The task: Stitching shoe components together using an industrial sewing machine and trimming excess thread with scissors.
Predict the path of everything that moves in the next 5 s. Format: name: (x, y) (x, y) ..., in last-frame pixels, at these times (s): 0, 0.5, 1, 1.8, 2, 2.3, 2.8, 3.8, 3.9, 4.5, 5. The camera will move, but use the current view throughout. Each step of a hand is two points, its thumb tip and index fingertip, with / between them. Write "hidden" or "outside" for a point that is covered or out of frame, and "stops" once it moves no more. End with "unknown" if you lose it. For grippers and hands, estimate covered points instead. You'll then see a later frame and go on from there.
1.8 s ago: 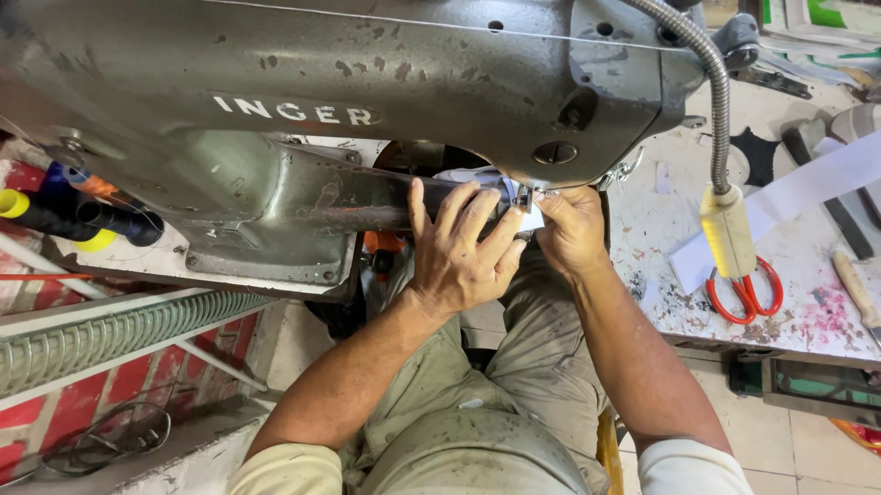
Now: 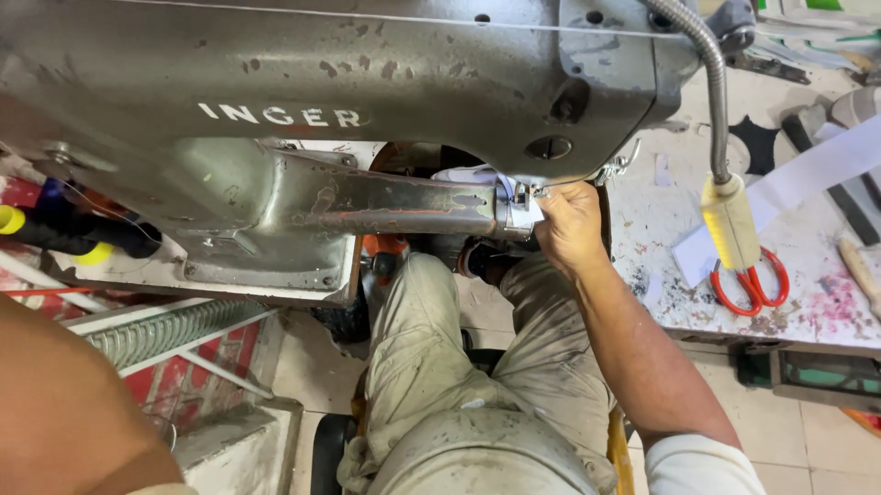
white and green sneaker with straps: (471, 177) (468, 175) (457, 180) (445, 180) (447, 179) (450, 180) (460, 180) (506, 202) (507, 202) (452, 177) (433, 168)
right hand: (535, 185)/(530, 188) (535, 191)/(527, 171) (536, 198)/(524, 187) (543, 205)/(540, 204) (543, 207)/(536, 205) (547, 200)/(540, 196) (541, 196)/(532, 195) (546, 208)/(558, 207) stops

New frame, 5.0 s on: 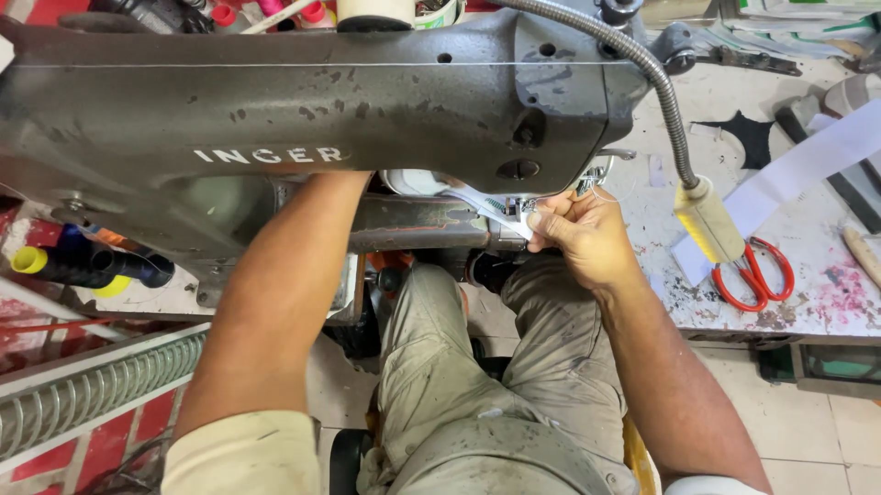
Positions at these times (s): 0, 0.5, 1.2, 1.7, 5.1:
white and green sneaker with straps: (420, 182) (440, 178) (448, 178) (446, 191) (487, 255)
left hand: (464, 194)/(432, 156) (448, 197)/(406, 165) (443, 190)/(405, 185) (430, 221)/(414, 174) unknown

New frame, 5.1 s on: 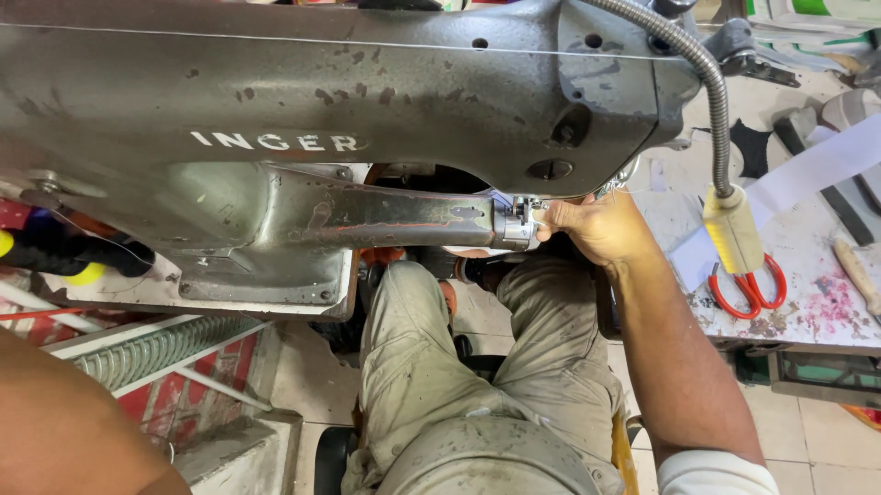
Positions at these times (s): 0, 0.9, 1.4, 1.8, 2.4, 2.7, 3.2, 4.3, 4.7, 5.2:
white and green sneaker with straps: (485, 252) (456, 190) (517, 258) (453, 182) (443, 191) (439, 207) (423, 225) stops

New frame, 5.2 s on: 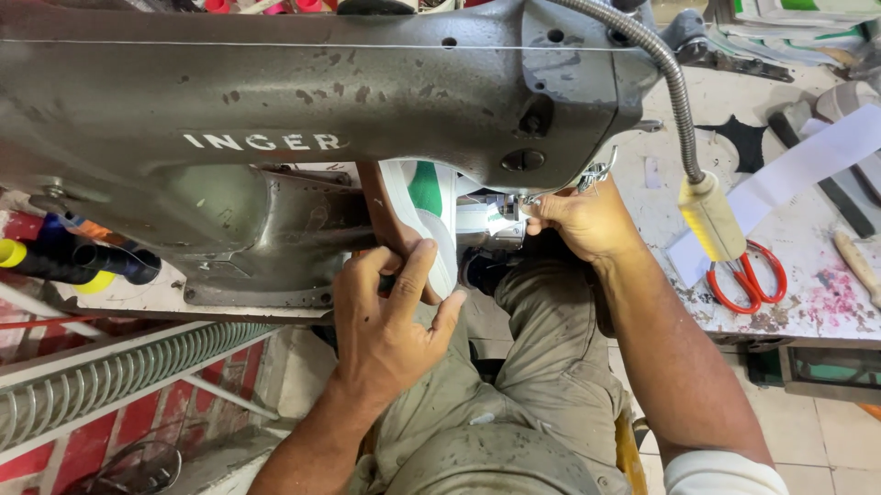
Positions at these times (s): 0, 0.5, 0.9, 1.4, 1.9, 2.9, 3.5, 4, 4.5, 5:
white and green sneaker with straps: (416, 216) (419, 215) (415, 223) (403, 231) (437, 207) (436, 208) (423, 220) (424, 229) (433, 218) (439, 233)
left hand: (453, 291)/(431, 246) (442, 283)/(425, 242) (469, 303)/(439, 257) (467, 322)/(417, 253) (443, 287)/(436, 182) (460, 284)/(422, 208) (436, 301)/(354, 242) unknown
right hand: (516, 202)/(526, 191) (518, 203)/(528, 191) (520, 202)/(528, 189) (519, 200)/(529, 189) (525, 201)/(533, 194) (527, 203)/(530, 188) (523, 210)/(534, 205) (535, 212)/(535, 200) (534, 212)/(539, 205) (537, 209)/(542, 215)

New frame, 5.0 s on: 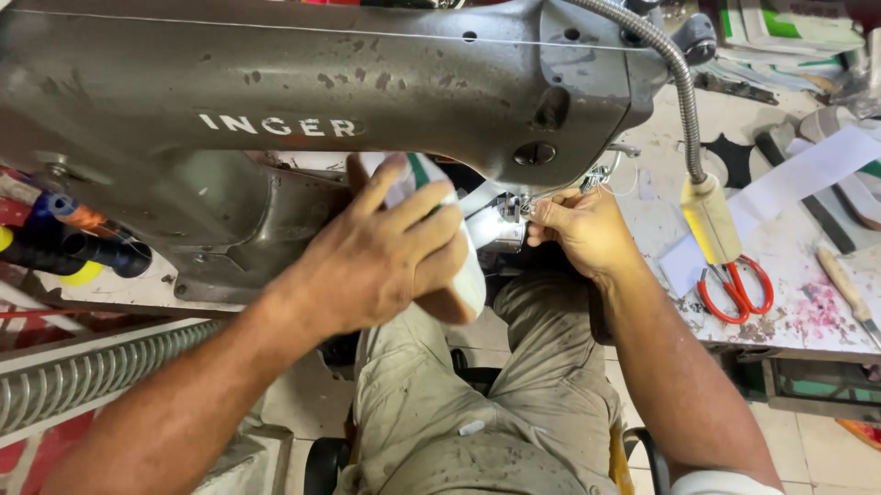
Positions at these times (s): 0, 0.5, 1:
white and green sneaker with straps: (434, 227) (414, 220) (394, 241)
left hand: (432, 250)/(457, 240) (429, 260)/(453, 250) (421, 263)/(437, 250)

